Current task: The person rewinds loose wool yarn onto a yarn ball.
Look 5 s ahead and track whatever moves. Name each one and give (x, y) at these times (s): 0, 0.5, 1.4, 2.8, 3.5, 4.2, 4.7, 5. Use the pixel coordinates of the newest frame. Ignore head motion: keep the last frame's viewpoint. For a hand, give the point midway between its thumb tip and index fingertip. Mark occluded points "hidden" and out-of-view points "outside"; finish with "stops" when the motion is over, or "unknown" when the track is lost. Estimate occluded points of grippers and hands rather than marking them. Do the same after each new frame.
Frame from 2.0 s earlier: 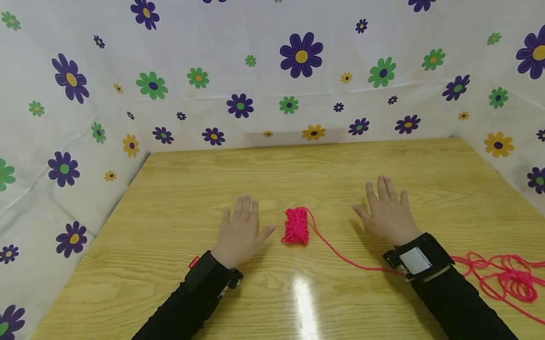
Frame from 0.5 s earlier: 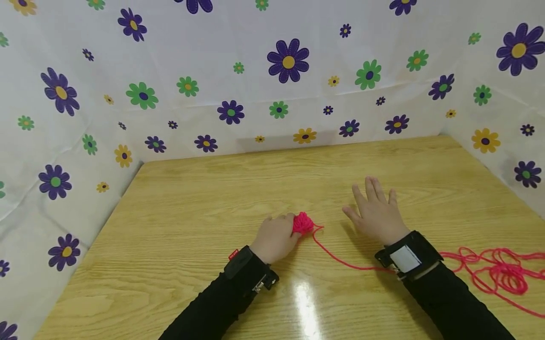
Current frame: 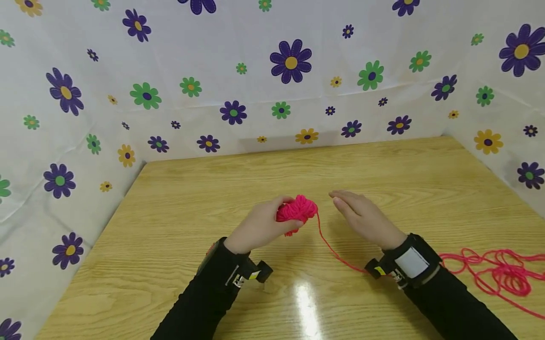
pink yarn ball: (296, 212) (287, 201) (293, 204) (300, 244) (283, 244) (268, 212) (258, 193) (250, 180)
loose pink yarn: (507, 274) (505, 275) (503, 275) (502, 275) (499, 277) (497, 278) (487, 276) (483, 274)
left hand: (289, 209) (282, 197) (284, 199) (288, 228) (275, 234) (258, 205) (245, 187) (236, 177)
right hand: (319, 195) (300, 205) (296, 217) (296, 243) (292, 222) (281, 207) (277, 214) (278, 215)

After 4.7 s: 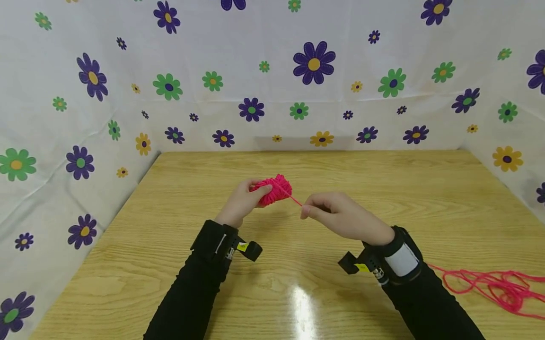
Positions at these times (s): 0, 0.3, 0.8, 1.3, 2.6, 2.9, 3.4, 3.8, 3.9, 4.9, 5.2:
pink yarn ball: (272, 191) (265, 178) (262, 164) (271, 177) (290, 234) (285, 221) (278, 196) (270, 178) (269, 173) (281, 193) (287, 220)
loose pink yarn: (506, 291) (502, 288) (501, 287) (501, 287) (502, 286) (498, 286) (493, 283) (484, 280) (482, 279) (468, 275) (469, 275)
left hand: (260, 184) (252, 173) (245, 163) (258, 170) (282, 224) (277, 212) (266, 189) (256, 173) (253, 170) (266, 181) (280, 206)
right hand: (293, 213) (294, 214) (298, 215) (305, 211) (312, 202) (310, 202) (306, 204) (300, 211) (298, 213) (301, 214) (305, 209)

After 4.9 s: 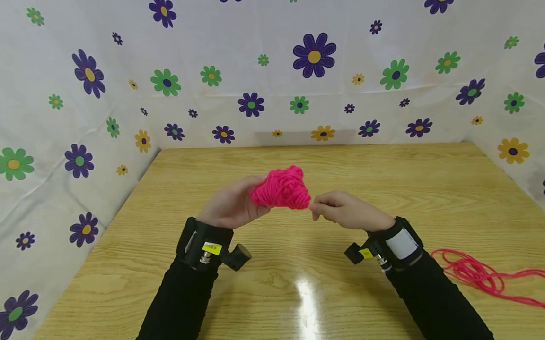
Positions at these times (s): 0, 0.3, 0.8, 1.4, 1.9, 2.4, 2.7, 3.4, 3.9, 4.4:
pink yarn ball: (281, 190) (288, 217) (296, 234) (288, 220) (280, 192) (269, 173) (265, 163) (282, 185) (291, 229) (289, 228)
loose pink yarn: (473, 271) (473, 271) (475, 271) (470, 269) (463, 269) (457, 271) (455, 271) (453, 272) (454, 272) (465, 280)
left hand: (266, 177) (281, 203) (286, 220) (279, 210) (267, 185) (253, 168) (246, 161) (269, 175) (283, 213) (280, 216)
right hand: (303, 211) (306, 205) (310, 196) (309, 196) (303, 204) (293, 214) (291, 220) (297, 219) (303, 210) (304, 205)

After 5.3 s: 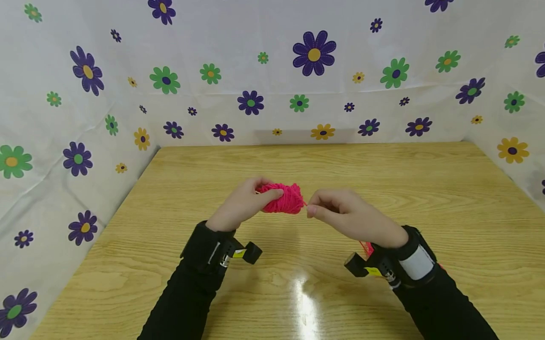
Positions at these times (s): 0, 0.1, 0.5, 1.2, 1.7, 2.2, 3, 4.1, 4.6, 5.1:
pink yarn ball: (281, 198) (278, 193) (269, 175) (268, 160) (285, 197) (293, 234) (284, 202) (269, 161) (282, 201) (287, 238)
loose pink yarn: (368, 249) (365, 250) (352, 256) (347, 259) (346, 255) (351, 254) (348, 263) stops
left hand: (270, 189) (267, 184) (254, 168) (248, 157) (274, 185) (283, 217) (274, 193) (248, 159) (271, 187) (281, 220)
right hand: (299, 212) (298, 212) (291, 218) (287, 226) (295, 215) (306, 203) (308, 206) (289, 224) (294, 223) (300, 216)

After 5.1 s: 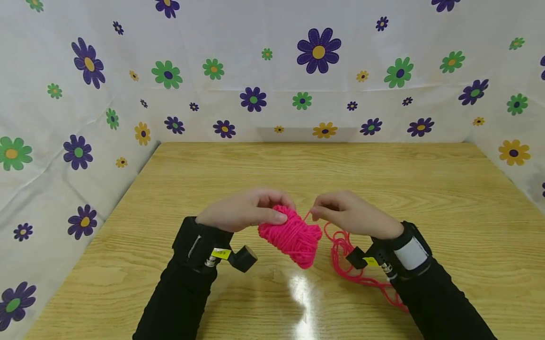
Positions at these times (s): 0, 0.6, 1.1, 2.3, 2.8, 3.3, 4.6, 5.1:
pink yarn ball: (290, 235) (292, 232) (288, 207) (265, 154) (267, 171) (281, 230) (285, 199) (281, 176)
loose pink yarn: (347, 260) (348, 257) (347, 258) (340, 260) (344, 263) (344, 261) (338, 256) (334, 262)
left hand: (284, 216) (285, 220) (279, 198) (245, 151) (253, 161) (275, 211) (275, 190) (266, 169)
right hand: (302, 213) (308, 205) (308, 208) (296, 225) (299, 221) (306, 207) (298, 214) (284, 230)

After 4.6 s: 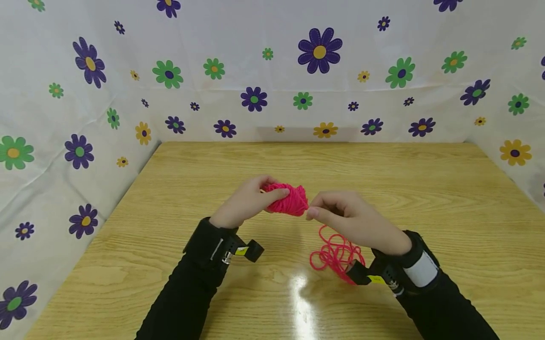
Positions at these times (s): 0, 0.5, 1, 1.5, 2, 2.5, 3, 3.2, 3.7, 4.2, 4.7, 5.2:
pink yarn ball: (285, 199) (282, 176) (286, 179) (289, 224) (290, 241) (287, 228) (283, 202) (281, 192) (272, 168) (263, 158) (279, 187) (286, 233)
loose pink yarn: (338, 256) (335, 262) (332, 260) (332, 264) (333, 260) (333, 259) (333, 253) (334, 255) (328, 263) (328, 262) (331, 258) (338, 248)
left hand: (276, 190) (266, 169) (270, 171) (280, 208) (282, 227) (280, 217) (274, 192) (269, 183) (253, 163) (241, 152) (261, 175) (278, 214)
right hand: (298, 214) (284, 230) (284, 230) (295, 222) (301, 215) (304, 212) (303, 217) (299, 222) (288, 232) (289, 231) (294, 226) (303, 211)

